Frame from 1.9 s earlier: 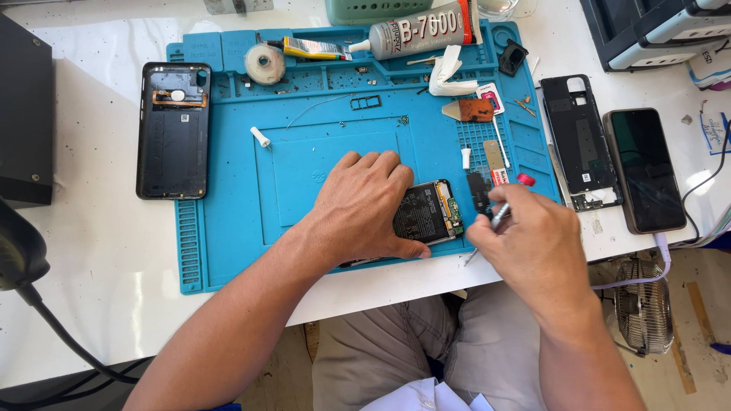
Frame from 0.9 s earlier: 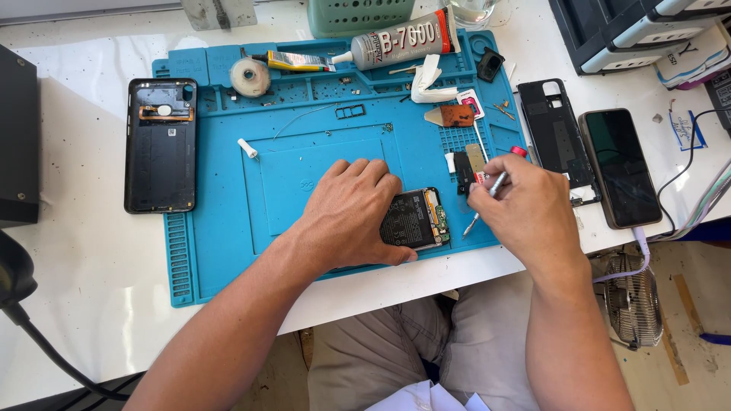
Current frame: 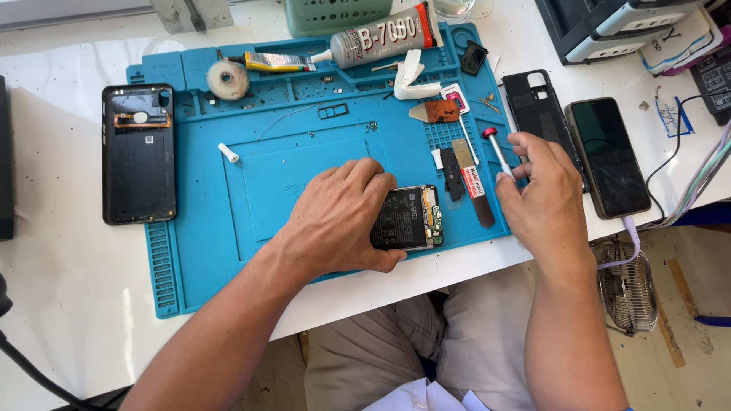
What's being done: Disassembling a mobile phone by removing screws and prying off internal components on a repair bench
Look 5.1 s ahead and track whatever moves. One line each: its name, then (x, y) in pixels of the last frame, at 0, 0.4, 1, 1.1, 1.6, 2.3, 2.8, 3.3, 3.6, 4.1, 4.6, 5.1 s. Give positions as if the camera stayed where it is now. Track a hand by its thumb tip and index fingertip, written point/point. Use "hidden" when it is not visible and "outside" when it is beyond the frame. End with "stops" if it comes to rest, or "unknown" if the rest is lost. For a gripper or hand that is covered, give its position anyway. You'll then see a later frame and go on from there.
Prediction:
opened smartphone with exposed battery: (375, 221) (376, 224) (374, 220) (373, 219) (373, 219) (387, 205) (375, 162) (344, 163) (346, 164) (351, 166) (360, 187) (369, 189)
silver screwdriver with red cap: (505, 168) (491, 177) stops
small green circuit board: (436, 219) (436, 219) (436, 219) (436, 219) (436, 219) (448, 228) (393, 233) (326, 243) (323, 248) (325, 248) (334, 258) (344, 257)
left hand: (396, 260)/(389, 189) (395, 263)/(394, 191) (393, 258)/(392, 188) (392, 256)/(391, 187) (391, 256)/(389, 187) (402, 248)/(414, 165) (365, 154)/(401, 159) (313, 130)/(387, 132) (315, 129)/(389, 137) (322, 129)/(393, 143) (347, 144)/(397, 213) (351, 151)/(389, 239)
right hand: (508, 176)/(513, 136) (490, 188)/(504, 150) (445, 246)/(438, 206) (440, 254)/(435, 204) (442, 252)/(435, 206) (457, 192)/(442, 179) (431, 224)/(426, 200) (420, 195)/(423, 184) (376, 245)/(361, 229) (364, 241)/(354, 222) (359, 245)/(371, 221) (354, 249)/(361, 228)

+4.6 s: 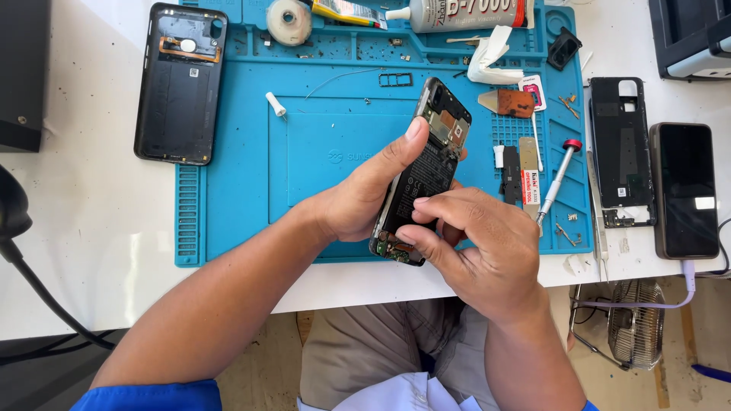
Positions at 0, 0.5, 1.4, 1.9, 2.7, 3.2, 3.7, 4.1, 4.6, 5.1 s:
opened smartphone with exposed battery: (420, 171) (430, 175) (426, 165) (421, 163) (423, 163) (423, 160) (425, 161) (423, 154) (406, 145) (361, 119)
small green circuit board: (394, 251) (392, 252) (394, 238) (396, 234) (401, 234) (402, 232) (409, 233) (412, 234) (431, 228) (507, 151)
left hand: (419, 119)/(454, 208) (423, 128)/(437, 235) (403, 110)/(465, 158) (399, 105)/(457, 155) (400, 103)/(458, 155) (399, 104)/(459, 154) (398, 101)/(457, 153) (394, 94)/(449, 140) (378, 86)/(450, 159) (344, 74)/(382, 77)
right hand: (403, 234)/(422, 210) (396, 237)/(409, 216) (405, 229)/(407, 219) (408, 225)/(411, 220) (416, 215)/(408, 207) (415, 219)/(400, 221) (393, 241)/(398, 225) (400, 236)/(398, 227) (435, 228)/(426, 218) (509, 135)/(500, 138)

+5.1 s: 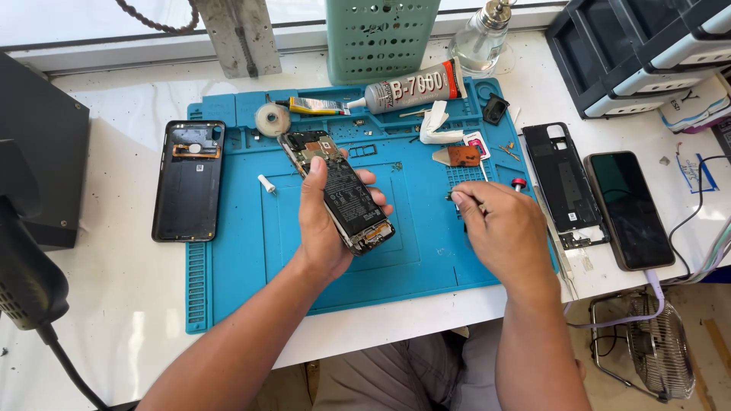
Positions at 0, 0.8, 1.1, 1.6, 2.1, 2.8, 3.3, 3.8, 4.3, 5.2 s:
opened smartphone with exposed battery: (337, 192) (371, 205) (387, 215) (397, 222) (403, 220) (398, 220) (399, 221) (397, 221) (396, 221) (402, 218)
left hand: (317, 162)/(351, 156) (350, 174)/(403, 163) (388, 210)/(419, 167) (399, 221)/(420, 215) (417, 196)/(426, 223) (416, 209)/(426, 203) (423, 215)/(430, 203) (424, 219)/(428, 204) (419, 210)/(427, 202) (410, 219)/(397, 163)
right hand: (458, 188)/(454, 191) (463, 205)/(449, 192) (453, 225)/(440, 204) (418, 247)/(410, 220) (413, 253)/(416, 232) (412, 253)/(416, 235) (411, 252)/(415, 234) (411, 253)/(414, 232) (409, 253)/(411, 232) (411, 243)/(425, 187)

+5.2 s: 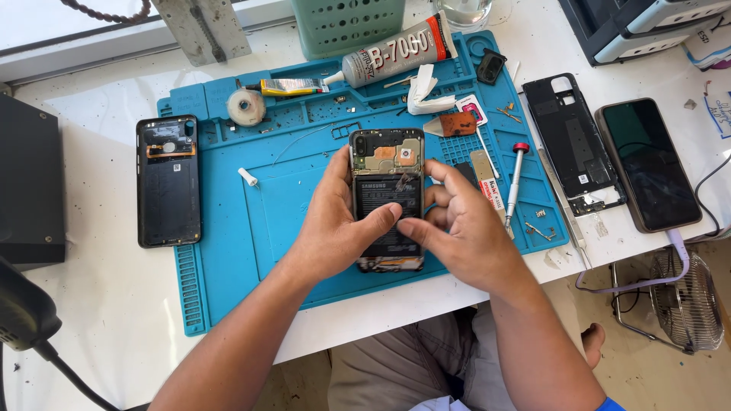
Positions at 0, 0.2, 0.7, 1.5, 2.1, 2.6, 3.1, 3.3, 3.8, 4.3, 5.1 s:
opened smartphone with exposed battery: (388, 200) (395, 195) (397, 193) (391, 186) (398, 234) (391, 240) stops
silver screwdriver with red cap: (514, 187) (514, 187) (514, 187) (514, 187) (514, 187) (517, 186) (517, 184) (500, 193) (504, 184) (491, 199) (561, 162)
flat metal pry tool with red and white label: (491, 194) (491, 194) (491, 194) (491, 194) (491, 194) (491, 194) (491, 194) (491, 194) (470, 195) (472, 194) (531, 149)
left hand: (395, 202)/(377, 141) (392, 197)/(381, 142) (398, 204)/(377, 129) (403, 202)/(398, 153) (396, 277)/(405, 183) (392, 283)/(404, 196) stops
right hand: (401, 226)/(413, 164) (423, 212)/(432, 156) (416, 213)/(429, 156) (415, 230)/(431, 166) (532, 175)/(539, 159) (527, 172)/(537, 131) (528, 163)/(530, 122) (484, 200)/(481, 157) (467, 210)/(493, 161) (473, 209)/(469, 176) (525, 161)/(535, 131)

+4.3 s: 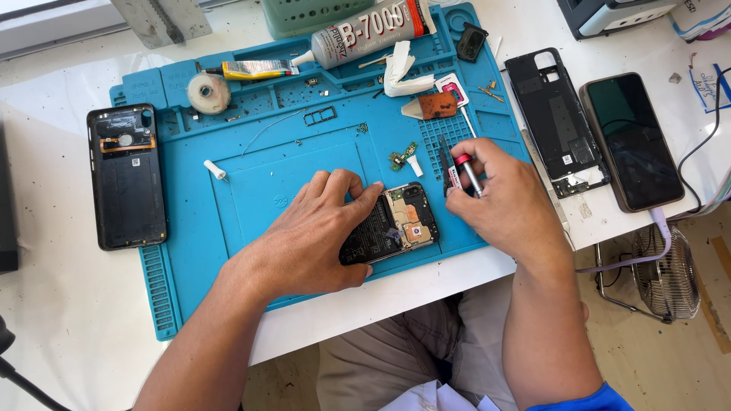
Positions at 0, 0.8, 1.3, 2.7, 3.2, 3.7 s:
silver screwdriver with red cap: (473, 183) (544, 142) (562, 149) (427, 193) (426, 192) (421, 199)
flat metal pry tool with red and white label: (453, 178) (515, 127) (500, 130) stops
left hand: (370, 276)/(382, 186) (370, 274)/(381, 185) (369, 271)/(382, 186) (393, 264)/(397, 235) (389, 247)/(394, 241) (384, 249)/(394, 247)
right hand: (456, 193)/(451, 158) (509, 141)/(519, 109) (578, 116)/(585, 73) (433, 188)/(439, 157) (431, 190)/(436, 159) (422, 200)/(423, 166)

